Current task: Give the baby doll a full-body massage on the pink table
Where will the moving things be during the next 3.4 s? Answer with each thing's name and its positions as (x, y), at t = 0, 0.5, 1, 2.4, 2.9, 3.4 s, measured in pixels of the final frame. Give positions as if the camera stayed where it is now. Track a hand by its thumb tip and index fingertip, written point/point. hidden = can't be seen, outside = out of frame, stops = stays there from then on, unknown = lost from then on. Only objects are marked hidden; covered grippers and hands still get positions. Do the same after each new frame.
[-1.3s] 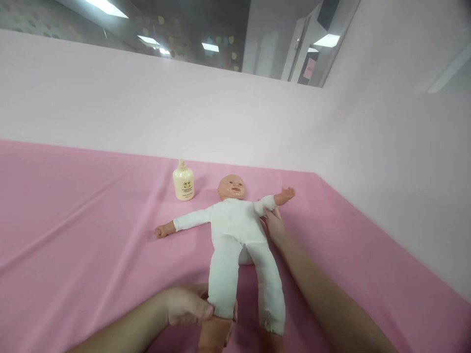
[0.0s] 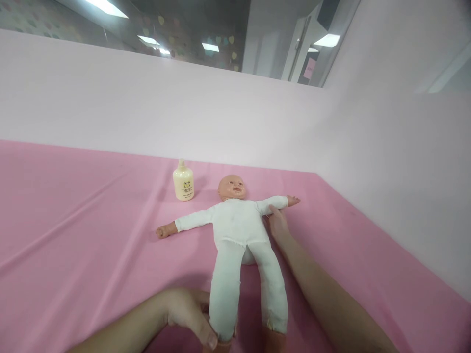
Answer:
right hand: (271, 206)/(270, 197) (254, 216)/(251, 204) (252, 223)/(240, 214) (273, 206)/(269, 202) (272, 206)/(268, 203) (265, 207)/(265, 202)

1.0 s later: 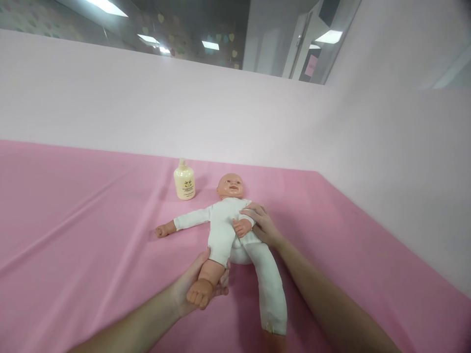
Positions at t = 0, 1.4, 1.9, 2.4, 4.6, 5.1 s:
left hand: (215, 247)/(220, 276) outside/(234, 349) outside (215, 302)/(233, 296) outside/(237, 339) outside
right hand: (253, 222)/(240, 213) (273, 205)/(269, 201) (273, 205)/(269, 202) (265, 206)/(265, 201) unknown

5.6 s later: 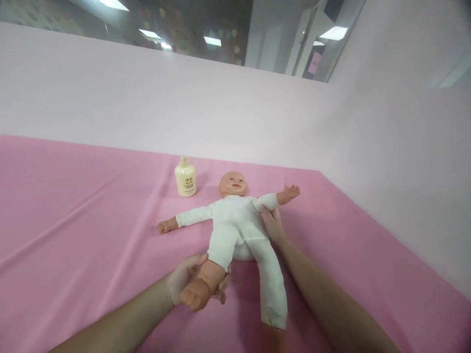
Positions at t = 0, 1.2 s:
left hand: (206, 252)/(223, 278) (205, 284)/(226, 304)
right hand: (264, 206)/(262, 199) (255, 211)/(255, 201)

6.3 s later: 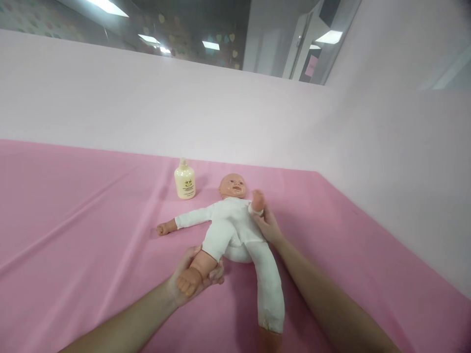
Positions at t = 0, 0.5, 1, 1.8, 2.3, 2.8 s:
right hand: (254, 213)/(254, 200) (244, 224)/(238, 213) (245, 224)/(241, 211) (275, 206)/(278, 203) (275, 206)/(275, 202) (270, 210)/(271, 200)

